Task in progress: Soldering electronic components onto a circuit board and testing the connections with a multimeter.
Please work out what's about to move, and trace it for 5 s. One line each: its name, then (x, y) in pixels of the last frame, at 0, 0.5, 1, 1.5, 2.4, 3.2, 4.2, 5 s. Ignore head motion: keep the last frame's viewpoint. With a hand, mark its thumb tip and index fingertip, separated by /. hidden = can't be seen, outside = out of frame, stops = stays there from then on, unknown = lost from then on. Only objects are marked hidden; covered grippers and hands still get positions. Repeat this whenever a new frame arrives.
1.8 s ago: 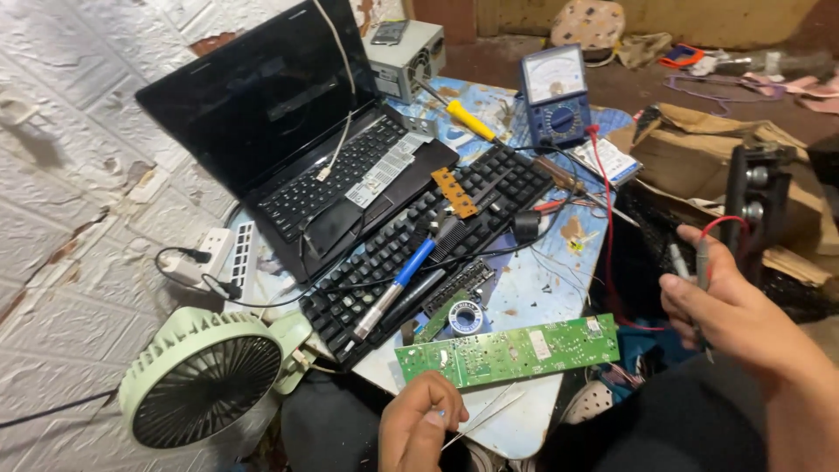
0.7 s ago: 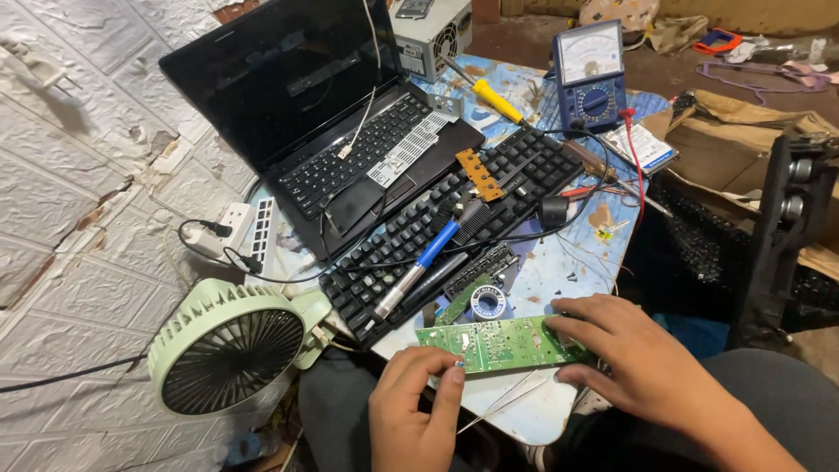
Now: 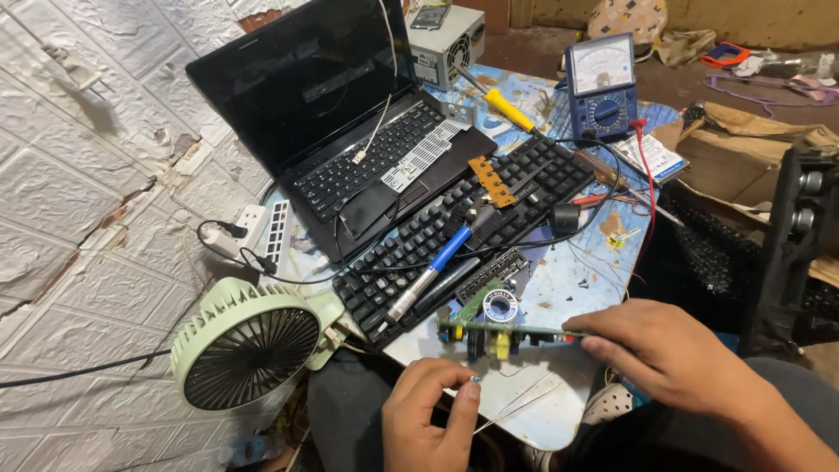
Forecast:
long green circuit board: (514, 334) (512, 325) (504, 335) (500, 336) (493, 344) (494, 330) (484, 324) (485, 323)
small blue electronic component: (475, 379) (488, 360) (490, 359) (486, 354) hidden hidden hidden hidden
left hand: (470, 379)/(476, 385) (485, 363)/(496, 365) (485, 363)/(498, 358) (483, 355)/(493, 360) (482, 350)/(483, 346) (477, 343)/(485, 342) (455, 339)/(466, 341) (459, 337)/(468, 340)
right hand: (590, 345)/(565, 331) (588, 352)/(566, 345) (579, 366)/(556, 377) (573, 376)/(548, 350) (563, 398)/(538, 358) (558, 394)/(536, 347) (529, 378)/(514, 332) (534, 374)/(513, 331)

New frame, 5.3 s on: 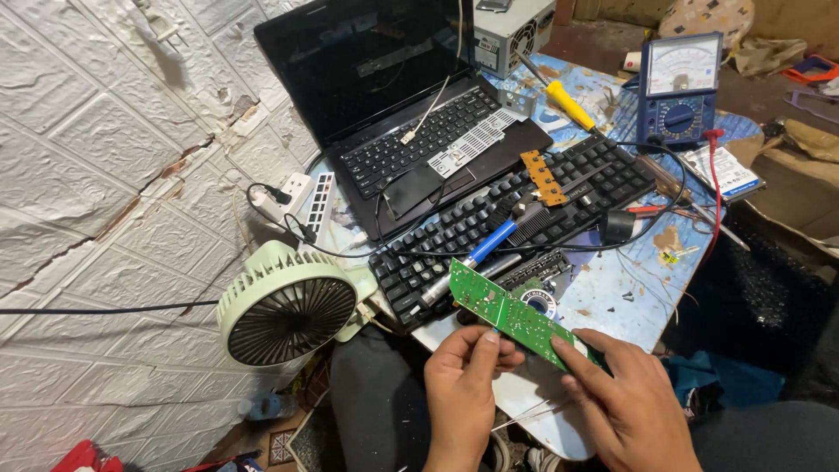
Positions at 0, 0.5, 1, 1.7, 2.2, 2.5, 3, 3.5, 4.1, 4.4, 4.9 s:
small blue electronic component: hidden hidden hidden hidden hidden hidden hidden (512, 335) (503, 344) (503, 356) (486, 342)
left hand: (492, 334)/(502, 337) (495, 331)/(506, 339) (506, 323)/(516, 327) (506, 316)/(511, 316) (510, 322)/(508, 314) (510, 322)/(510, 317) (513, 323)/(514, 320) (504, 336)/(509, 331) (496, 342)/(497, 335) (491, 347)/(493, 342) (483, 345)/(484, 337)
right hand: (570, 381)/(552, 335) (571, 382)/(551, 335) (583, 378)/(560, 335) (585, 373)/(561, 328) (587, 376)/(563, 332) (592, 379)/(567, 337) (592, 386)/(569, 344) (596, 383)/(572, 343) (593, 384)/(571, 343) (596, 382)/(573, 340) (591, 387)/(566, 343)

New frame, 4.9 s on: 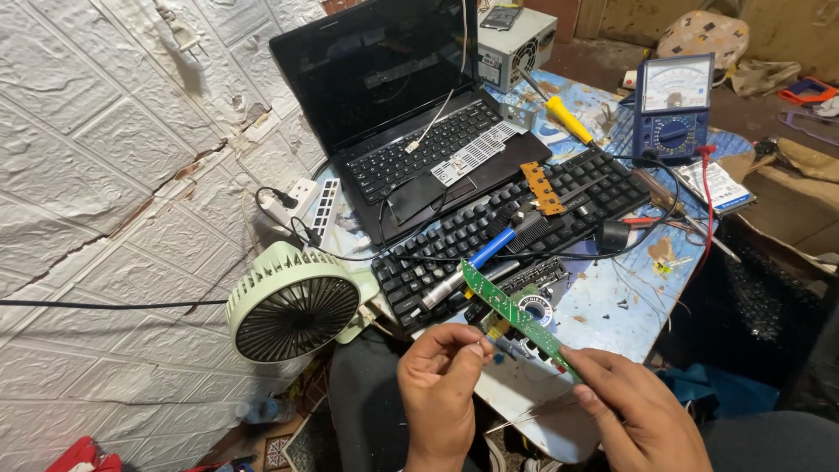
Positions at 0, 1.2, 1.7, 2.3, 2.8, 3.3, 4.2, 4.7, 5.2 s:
long green circuit board: (522, 321) (518, 333) (520, 340) (518, 356) (514, 354) (515, 354) (518, 351) stops
left hand: (480, 346)/(481, 338) (496, 350)/(503, 338) (502, 346)/(507, 337) (497, 341)/(505, 339) (484, 340)/(498, 338) (488, 337)/(501, 337) (490, 335)/(502, 331) (494, 337)/(505, 334) (495, 337)/(503, 339)
right hand: (583, 389)/(561, 347) (585, 391)/(557, 357) (586, 399)/(558, 362) (588, 414)/(558, 374) (588, 416)/(556, 375) (588, 415)/(555, 373) (587, 413)/(557, 374) (591, 417)/(560, 376) (587, 402)/(551, 363)

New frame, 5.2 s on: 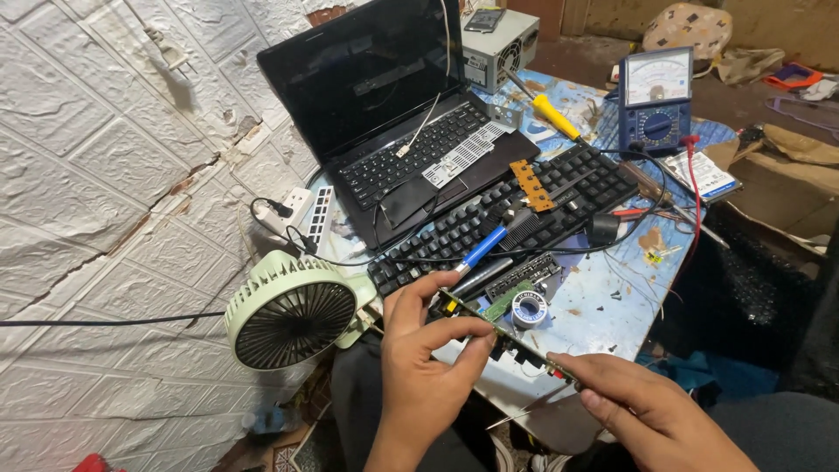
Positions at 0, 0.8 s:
long green circuit board: (511, 341) (543, 339)
left hand: (487, 333)/(495, 334) (447, 344)/(446, 324)
right hand: (582, 392)/(547, 356) (624, 372)/(578, 336)

